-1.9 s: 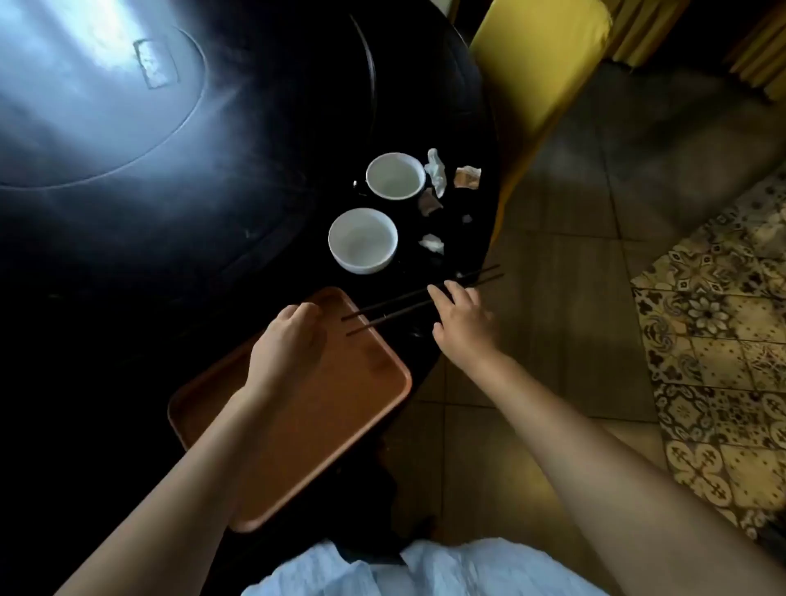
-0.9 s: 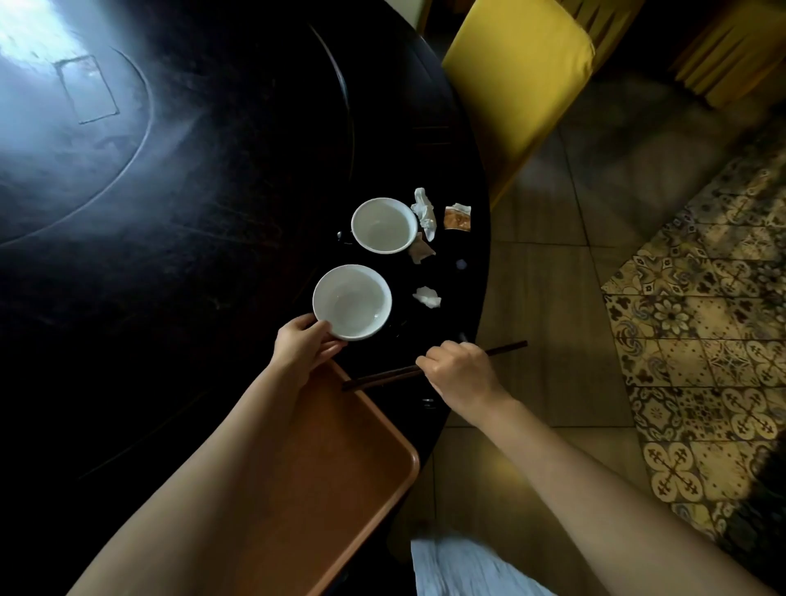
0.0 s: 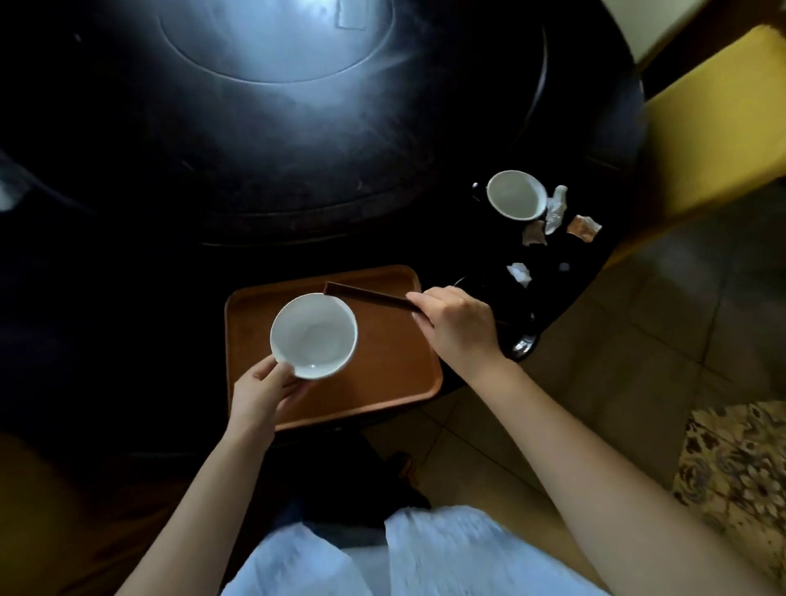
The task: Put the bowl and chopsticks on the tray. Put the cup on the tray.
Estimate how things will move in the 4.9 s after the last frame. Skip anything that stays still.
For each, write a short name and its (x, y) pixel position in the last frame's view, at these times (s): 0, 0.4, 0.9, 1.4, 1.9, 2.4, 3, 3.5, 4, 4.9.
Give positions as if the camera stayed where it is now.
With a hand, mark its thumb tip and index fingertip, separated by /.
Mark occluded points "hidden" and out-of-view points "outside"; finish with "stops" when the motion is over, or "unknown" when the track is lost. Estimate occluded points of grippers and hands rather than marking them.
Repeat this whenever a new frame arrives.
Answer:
white bowl: (313, 335) (288, 346) (292, 348) (292, 344) (285, 317) (285, 316) (269, 321) stops
pair of dark chopsticks: (411, 305) (331, 284) (326, 294) (326, 285) (326, 285) (326, 285) (326, 285) hidden hidden hidden
black cup with white interior: (516, 197) (516, 197) (516, 197) (516, 197) (516, 197) (516, 197) (516, 197) (516, 197) (522, 196) (396, 291)
black saucer: (494, 320) (494, 320) (494, 320) (494, 320) (494, 320) (494, 320) (494, 320) (494, 320) (487, 306) (382, 308)
left hand: (298, 362)/(300, 349) (262, 365)/(264, 347) (262, 363)/(259, 346) (260, 357)/(259, 341) (252, 330)/(256, 316) (255, 333)/(262, 325) (430, 312)/(426, 302) (456, 298)/(451, 288) (440, 301)/(442, 291) (351, 325)/(345, 318)
right hand: (419, 316)/(414, 298) (346, 300)/(335, 296) (336, 309)/(325, 306) (373, 324)/(359, 305) (360, 316)/(355, 293) (353, 313)/(354, 283) (492, 260)/(497, 235) (527, 244)/(530, 237) (523, 230)/(529, 228) (415, 321)/(414, 327)

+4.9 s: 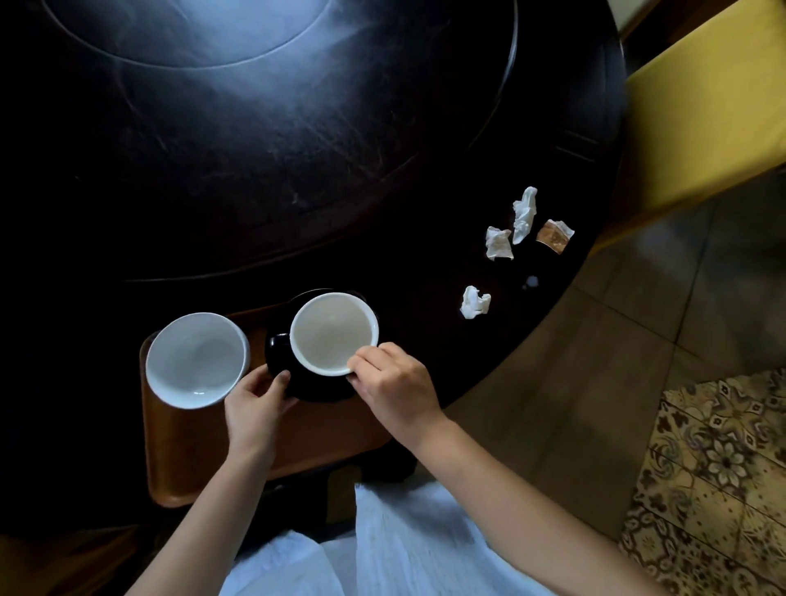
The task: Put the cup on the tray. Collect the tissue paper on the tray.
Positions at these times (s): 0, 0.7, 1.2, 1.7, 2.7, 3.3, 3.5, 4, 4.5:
black cup with white interior: (334, 334) (310, 343) stops
long twisted white tissue: (524, 215) (524, 215) (524, 215) (524, 215) (528, 207) (526, 217) (516, 220) (503, 246) (378, 394)
small crumpled white tissue: (474, 302) (474, 302) (474, 302) (474, 302) (534, 242) (527, 245) (518, 251) (504, 282) (367, 436)
squarish crumpled white tissue: (499, 243) (499, 243) (499, 243) (499, 243) (556, 237) (545, 241) (544, 240) (529, 268) (406, 409)
orange-brown and white paper wrapper: (555, 236) (555, 236) (555, 236) (555, 236) (551, 231) (540, 234) (538, 236) (517, 269) (465, 318)
left hand: (287, 370)/(282, 358) (293, 396)/(290, 392) (362, 421)/(377, 420) (473, 314)/(483, 285) (530, 241)/(541, 210) (525, 246)/(524, 226) (517, 255)/(517, 233) (506, 290)/(505, 262) (371, 454)/(373, 418)
right hand: (356, 369)/(358, 373) (348, 367)/(343, 361) (406, 359)/(399, 339) (500, 262)/(497, 231) (558, 243)/(574, 215) (553, 246)/(554, 238) (552, 243)/(553, 237) (538, 276)/(538, 262) (413, 418)/(409, 397)

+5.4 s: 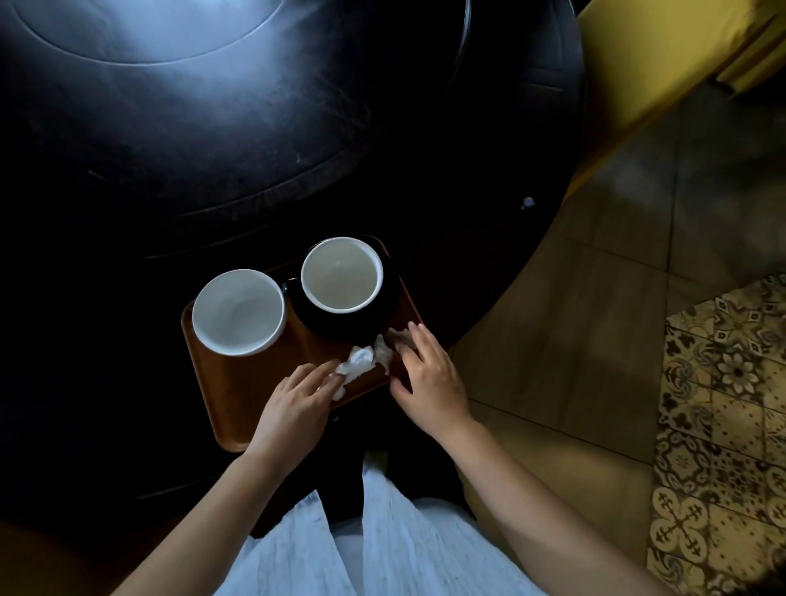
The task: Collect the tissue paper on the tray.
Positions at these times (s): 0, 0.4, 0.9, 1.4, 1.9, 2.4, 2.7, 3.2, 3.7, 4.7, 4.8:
long twisted white tissue: (361, 360) (358, 363) (357, 367) (465, 317) (506, 270) (503, 251) (533, 201) (523, 180) (520, 196) (530, 275) (526, 281)
squarish crumpled white tissue: (383, 354) hidden hidden hidden (365, 372) stops
left hand: (324, 398)/(339, 377) (343, 383)/(325, 338) (349, 385)/(341, 351) (411, 372)/(411, 338) (483, 289)/(461, 256) (476, 295)/(456, 261) (476, 296)/(456, 262) (476, 295)/(455, 262) (477, 295)/(456, 262) (481, 292)/(460, 257) (483, 292)/(464, 256)
right hand: (393, 375)/(396, 340) (365, 371)/(353, 357) (366, 360)/(364, 370) (470, 328)/(473, 315) (511, 278)/(514, 270) (509, 257)/(510, 249) (549, 211)/(543, 201) (542, 181)/(532, 175) (541, 202)/(527, 192) (559, 275)/(541, 268) (554, 284)/(539, 273)

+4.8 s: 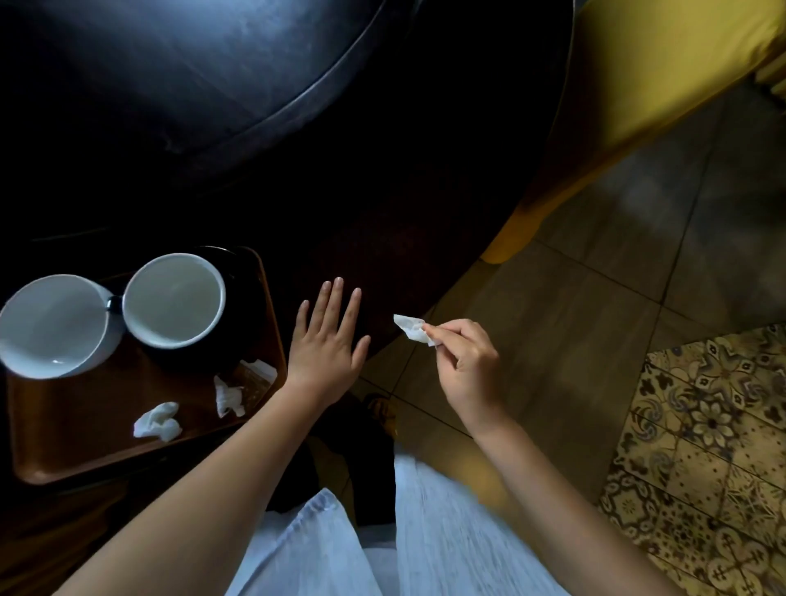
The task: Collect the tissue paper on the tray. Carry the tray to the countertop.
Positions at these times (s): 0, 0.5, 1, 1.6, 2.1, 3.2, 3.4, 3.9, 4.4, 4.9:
brown plastic tray: (141, 362) (141, 362) (141, 362) (141, 362) (141, 362) (145, 368) (141, 368) (133, 371) (202, 451) outside
white bowl: (58, 326) (58, 326) (58, 326) (58, 326) (58, 326) (63, 319) (58, 314) (53, 306) (144, 345) outside
black cup with white interior: (173, 302) (173, 302) (173, 302) (173, 302) (173, 302) (178, 300) (174, 293) (176, 303) (294, 424) outside
black saucer: (188, 312) (188, 312) (188, 312) (188, 312) (188, 312) (193, 317) (190, 311) (191, 320) (298, 432) outside
long twisted white tissue: (415, 329) (303, 341) (210, 381) (201, 386) (201, 386) (198, 390) (196, 387) (186, 402) (249, 522) outside
small crumpled white tissue: (157, 423) (157, 423) (157, 423) (157, 423) (157, 423) (149, 425) (143, 423) (124, 435) (165, 529) outside
squarish crumpled white tissue: (228, 397) (228, 397) (228, 397) (228, 397) (228, 397) (223, 409) (222, 408) (212, 421) (263, 515) outside
orange-brown and white paper wrapper: (255, 379) (255, 379) (255, 379) (255, 379) (255, 379) (239, 377) (237, 375) (230, 392) (306, 517) outside
left hand: (368, 333)/(353, 286) (304, 439)/(311, 392) (260, 475)/(271, 448) (221, 491)/(243, 439) (79, 414)/(13, 373) (11, 392)/(28, 371) (11, 386)/(25, 355) outside/(8, 325) (68, 378)/(82, 354) (253, 590)/outside
right hand: (444, 339)/(429, 323) (330, 353)/(317, 338) (231, 396)/(225, 384) (278, 366)/(287, 347) (278, 349)/(290, 312) (279, 339)/(279, 331) (269, 331)/(267, 311) (264, 342)/(265, 327) (374, 480)/(363, 467) outside

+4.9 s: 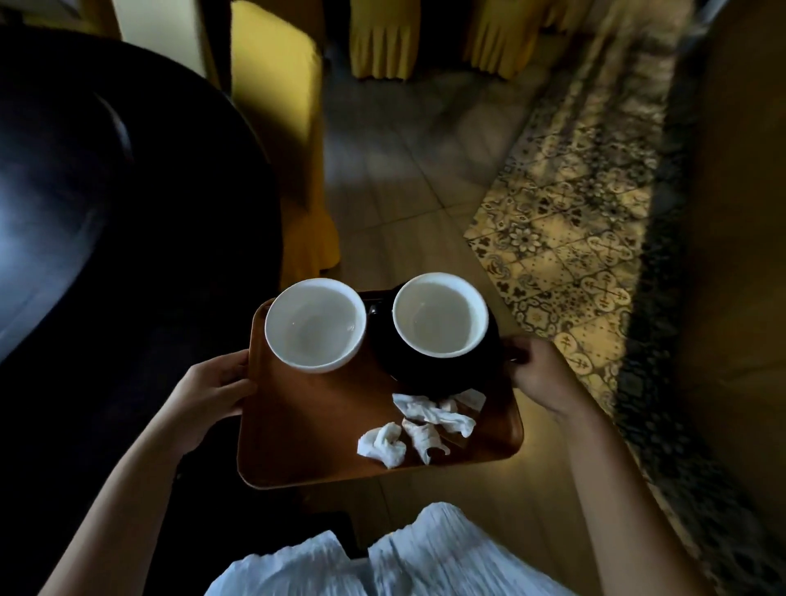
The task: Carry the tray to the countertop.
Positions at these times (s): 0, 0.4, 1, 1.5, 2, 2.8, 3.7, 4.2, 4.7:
brown plastic tray: (378, 391) (514, 431) outside outside outside hidden hidden hidden hidden
white bowl: (316, 324) (483, 345) (666, 494) outside outside hidden hidden hidden hidden
black cup with white interior: (440, 316) (609, 380) outside outside hidden hidden hidden hidden hidden
black saucer: (435, 335) (588, 396) outside outside outside hidden hidden hidden hidden
long twisted white tissue: (434, 414) (561, 479) outside outside outside hidden hidden hidden hidden
small crumpled white tissue: (382, 445) (500, 489) outside outside outside outside outside hidden hidden
squarish crumpled white tissue: (425, 440) (532, 499) outside outside outside outside outside outside hidden
orange-brown and white paper wrapper: (464, 406) (597, 483) outside outside outside hidden hidden hidden hidden
left hand: (262, 386)/(280, 360) (390, 379)/(415, 356) (518, 424)/(556, 423) outside outside outside outside outside unknown
right hand: (491, 362)/(480, 350) (641, 454)/(641, 446) outside outside outside unknown

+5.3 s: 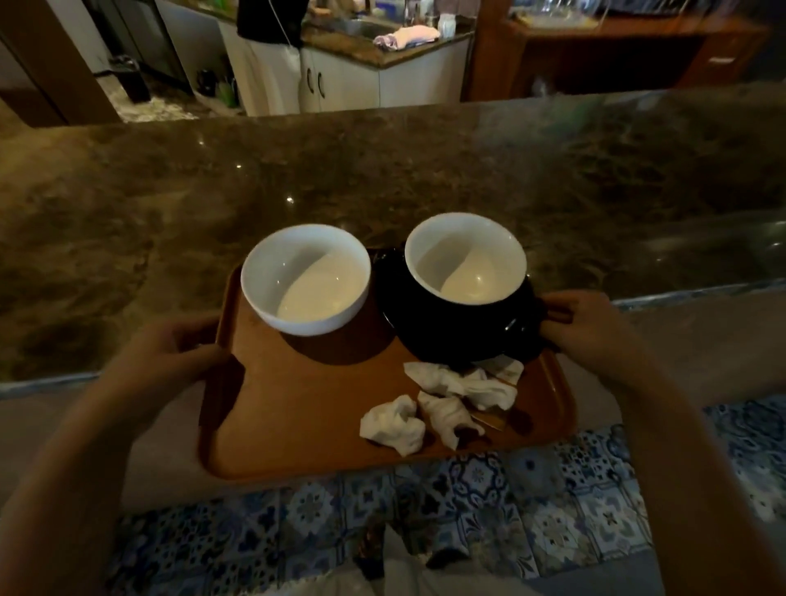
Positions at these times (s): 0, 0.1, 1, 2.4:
brown plastic tray: (383, 366) (374, 328) (393, 200) (385, 191)
white bowl: (306, 279) (300, 245) (345, 147) (342, 150)
black cup with white interior: (465, 262) (456, 231) (437, 134) (420, 139)
black saucer: (459, 302) (447, 271) (435, 162) (422, 162)
long twisted white tissue: (459, 385) (448, 349) (435, 205) (423, 198)
small crumpled white tissue: (393, 425) (381, 385) (396, 228) (390, 218)
squarish crumpled white tissue: (450, 419) (437, 381) (428, 223) (417, 214)
orange-brown and white paper wrapper: (497, 374) (485, 341) (461, 203) (443, 195)
left hand: (231, 344)/(244, 323) (227, 304)/(246, 278) (302, 183)/(305, 181) (301, 196)/(304, 183)
right hand: (536, 327)/(520, 323) (525, 299)/(523, 298) (490, 179)/(491, 178) (467, 172)/(463, 179)

